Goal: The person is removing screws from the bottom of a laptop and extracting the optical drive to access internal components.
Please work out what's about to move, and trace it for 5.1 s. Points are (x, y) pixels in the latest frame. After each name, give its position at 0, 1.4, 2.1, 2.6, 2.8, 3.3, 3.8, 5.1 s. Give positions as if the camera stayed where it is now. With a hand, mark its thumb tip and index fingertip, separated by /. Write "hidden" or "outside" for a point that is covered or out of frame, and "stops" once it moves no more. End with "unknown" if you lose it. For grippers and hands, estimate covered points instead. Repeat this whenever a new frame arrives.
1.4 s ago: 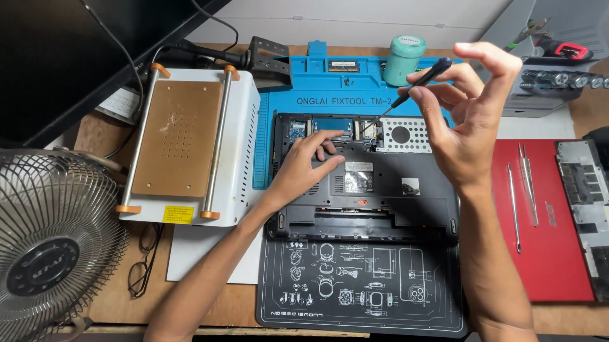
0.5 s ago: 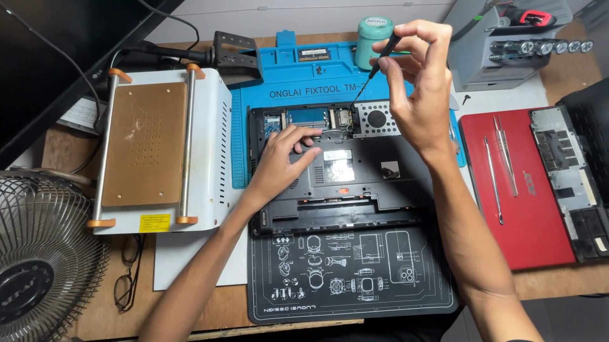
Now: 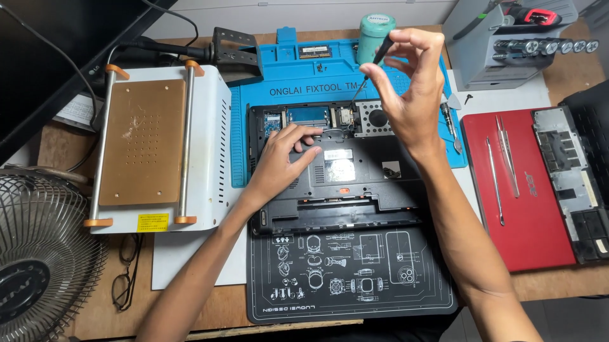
right hand: (364, 64)/(398, 38) (373, 57)/(403, 36) (385, 56)/(400, 33) (373, 58)/(403, 43) (376, 56)/(401, 37) (371, 60)/(401, 38) (370, 63)/(398, 39) (368, 61)/(372, 51)

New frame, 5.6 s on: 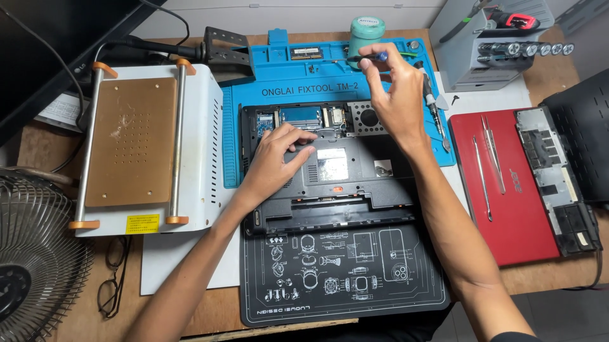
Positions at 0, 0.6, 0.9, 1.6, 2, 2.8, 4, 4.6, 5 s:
black precision screwdriver with blue cap: (354, 59) (352, 64) (372, 60) (362, 82) (353, 90) (357, 86) (462, 52) (460, 52) (456, 51)
left hand: (312, 150)/(316, 141) (313, 150)/(316, 140) (314, 150)/(317, 137) (317, 151)/(314, 143) (314, 150)/(311, 147) (308, 138)/(315, 137) (311, 142)/(310, 126) stops
right hand: (364, 61)/(361, 55) (362, 67)/(355, 58) (380, 48)/(373, 44) (373, 65)/(379, 61) (359, 74)/(369, 68) (373, 67)/(376, 61) (476, 34)/(506, 8) (464, 28)/(503, 5) (459, 20)/(492, 9)

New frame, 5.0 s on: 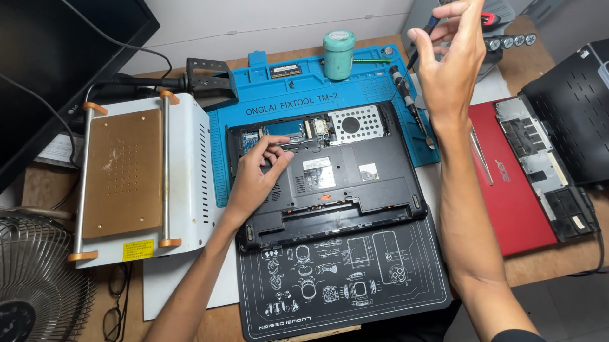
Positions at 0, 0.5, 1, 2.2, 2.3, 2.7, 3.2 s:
black precision screwdriver with blue cap: (415, 56) (416, 59) (419, 54) (413, 62) (413, 62) (418, 73) (414, 73)
left hand: (291, 156)/(290, 144) (289, 155)/(290, 144) (289, 155)/(291, 145) (258, 210)/(262, 199) (258, 212)/(262, 203) (242, 214)/(242, 201) (211, 230)/(212, 218)
right hand: (413, 27)/(439, 15) (424, 22)/(441, 17) (437, 24)/(443, 15) (411, 30)/(443, 28) (428, 35)/(442, 26) (432, 45)/(454, 41) (437, 46)/(451, 39)

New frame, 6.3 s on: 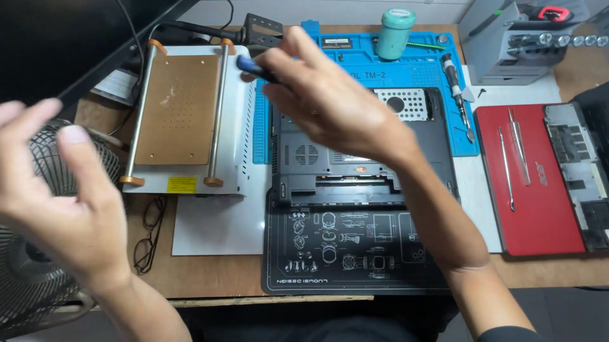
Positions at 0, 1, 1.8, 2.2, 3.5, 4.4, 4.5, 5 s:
black precision screwdriver with blue cap: (269, 76) (414, 126) (414, 137) (414, 143) stops
left hand: (59, 128)/(55, 106) (408, 147)/(397, 145) (407, 155)/(414, 155) (406, 155)/(410, 159) (408, 160)/(406, 155) (410, 166)/(406, 152) (406, 154)/(409, 157) (402, 155)/(406, 158)
right hand: (267, 88)/(267, 85) (418, 124)/(412, 121) (415, 147)/(419, 143) (415, 150)/(427, 142) (424, 148)/(402, 131) (418, 152)/(400, 139) (422, 150)/(404, 143) (423, 147)/(400, 140)

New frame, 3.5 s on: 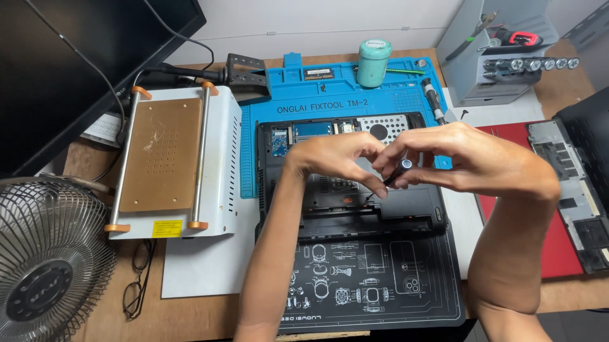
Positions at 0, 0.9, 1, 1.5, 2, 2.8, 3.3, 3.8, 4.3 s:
black precision screwdriver with blue cap: (390, 178) (392, 178) (392, 180) (390, 180) (385, 176) (431, 116) (436, 100) (423, 98) (357, 116)
left hand: (387, 196)/(387, 189) (391, 201)/(386, 186) (385, 190)/(391, 191) (383, 190)/(388, 191) (380, 203)/(377, 189) (375, 171)/(375, 166) (378, 158)/(375, 155) (352, 124)/(352, 104) (252, 116)/(232, 104)
right hand: (400, 187)/(378, 170) (394, 190)/(376, 177) (399, 187)/(381, 181) (399, 185)/(377, 178) (393, 182)/(377, 172) (441, 105)/(450, 86) (442, 92)/(466, 63) (425, 81)/(469, 42) (358, 102)/(403, 65)

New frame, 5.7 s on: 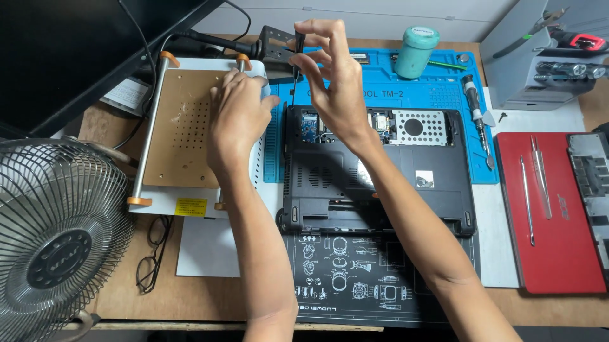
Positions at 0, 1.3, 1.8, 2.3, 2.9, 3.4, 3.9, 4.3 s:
left hand: (276, 99)/(264, 92) (296, 90)/(291, 74) (287, 89)/(286, 71) (288, 91)/(284, 74) (288, 91)/(283, 73) (289, 92)/(283, 74) (290, 92)/(284, 74) (294, 93)/(290, 81)
right hand: (296, 56)/(301, 28) (294, 62)/(296, 37) (297, 57)/(298, 35) (289, 63)/(300, 39) (291, 63)/(296, 40) (298, 57)/(313, 43) (299, 60)/(313, 46) (293, 67)/(297, 38)

